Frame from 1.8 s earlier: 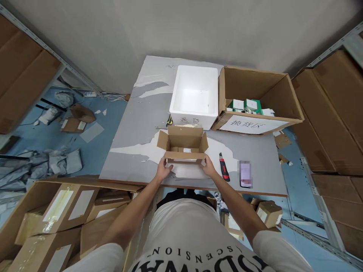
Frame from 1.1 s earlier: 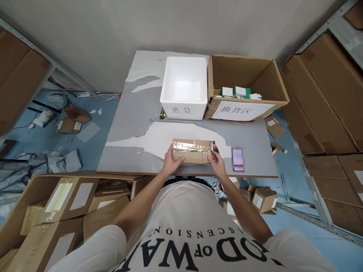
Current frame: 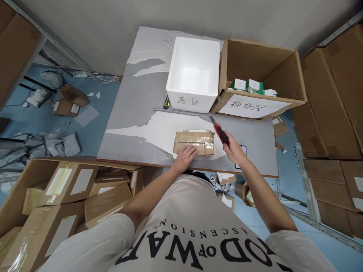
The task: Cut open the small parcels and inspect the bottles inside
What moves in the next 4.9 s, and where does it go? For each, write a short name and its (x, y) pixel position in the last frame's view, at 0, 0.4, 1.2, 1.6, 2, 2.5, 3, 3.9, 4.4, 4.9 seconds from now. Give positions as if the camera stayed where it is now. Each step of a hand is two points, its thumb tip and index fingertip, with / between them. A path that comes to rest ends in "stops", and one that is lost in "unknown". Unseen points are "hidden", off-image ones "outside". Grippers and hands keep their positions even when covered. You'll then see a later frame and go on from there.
small cardboard box with loose flaps: (194, 143) (193, 144) (198, 146) (201, 147) (202, 146) (201, 145) (202, 146) (202, 150) (246, 196) hidden
red and black utility knife: (224, 136) (188, 141) (196, 144) (206, 147) (232, 153) (245, 155) (223, 150) stops
left hand: (191, 156)/(198, 152) (190, 157)/(198, 152) (198, 159)/(205, 156) (199, 160)/(206, 156) (198, 159)/(205, 156) (197, 159)/(205, 156) (199, 158)/(202, 151) (183, 143)/(188, 147) (224, 175)/(222, 183) unknown

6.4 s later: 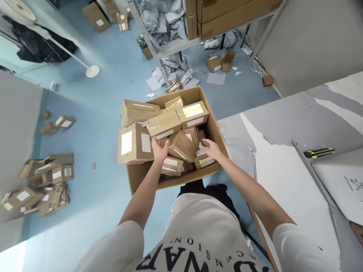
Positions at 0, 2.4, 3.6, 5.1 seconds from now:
taped cardboard parcel with white labels: (163, 124) outside (349, 255) (346, 248)
left hand: (167, 141)/(156, 135) (315, 216)/(303, 198) (281, 207)/(284, 190) (288, 202)/(283, 188)
right hand: (199, 146)/(200, 139) outside/(331, 264) (296, 246)/(303, 243) (317, 249)/(305, 240)

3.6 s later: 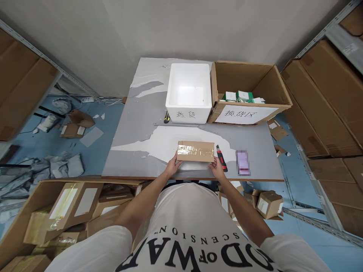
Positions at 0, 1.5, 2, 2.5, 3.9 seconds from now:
left hand: (183, 161)/(178, 150) (180, 156)/(177, 150) (180, 168)/(178, 158) unknown
right hand: (208, 164)/(210, 157) (210, 153)/(209, 154) (208, 168)/(209, 158) (213, 162)/(212, 158) (209, 165)/(210, 154)

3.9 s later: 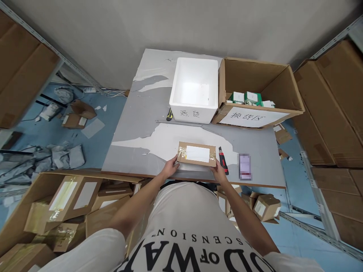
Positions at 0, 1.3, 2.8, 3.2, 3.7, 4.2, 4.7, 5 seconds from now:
red and black utility knife: (223, 161) (223, 161) (223, 161) (222, 155) (222, 155) (191, 153) stops
left hand: (181, 163)/(180, 155) (175, 159)/(175, 155) (183, 156)/(180, 150) (181, 156)/(175, 148) (190, 169)/(191, 160) (189, 170)/(191, 159) stops

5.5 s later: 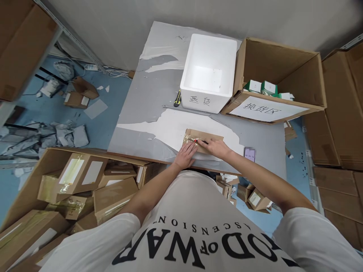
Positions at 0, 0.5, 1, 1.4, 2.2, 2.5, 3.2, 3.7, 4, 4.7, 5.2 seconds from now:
red and black utility knife: (202, 142) (218, 145) (239, 154) (238, 153) (230, 159) (230, 159) (232, 167) (241, 167) (235, 153) (230, 142) (219, 123)
left hand: (194, 160)/(197, 148) (195, 160)/(198, 147) (196, 159)/(199, 147) (195, 159)/(199, 147) (197, 156)/(200, 131) (198, 156)/(201, 131) (198, 154)/(201, 131) (200, 155)/(201, 130) (198, 157)/(200, 131) (189, 138)/(187, 136) (194, 155)/(192, 153)
right hand: (207, 146)/(198, 141) (227, 149)/(213, 144) (253, 162)/(235, 154) (242, 162)/(242, 151) (230, 164)/(233, 156) (230, 164)/(232, 155) (232, 170)/(231, 161) (239, 172)/(240, 163) (232, 156)/(234, 150) (228, 144)/(228, 140) (219, 123)/(218, 120)

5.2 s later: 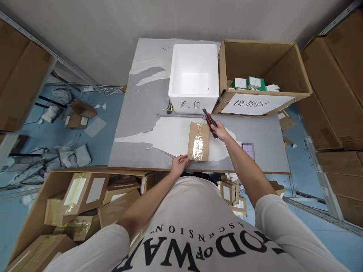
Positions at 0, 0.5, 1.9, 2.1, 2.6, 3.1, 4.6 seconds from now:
red and black utility knife: (210, 123) (225, 145) (218, 127) (225, 128) (226, 148) (229, 154) (229, 145)
left hand: (190, 158)/(189, 156) (187, 138)/(187, 137) (180, 148)/(178, 147) (181, 146)/(178, 137) (194, 153)/(194, 129) (194, 153)/(194, 131) (195, 154)/(195, 133)
right hand: (211, 123)/(210, 121) (225, 148)/(226, 143) (215, 127)/(215, 124) (224, 131)/(223, 126) (226, 151)/(227, 143) (230, 156)/(228, 147) (226, 153)/(229, 144)

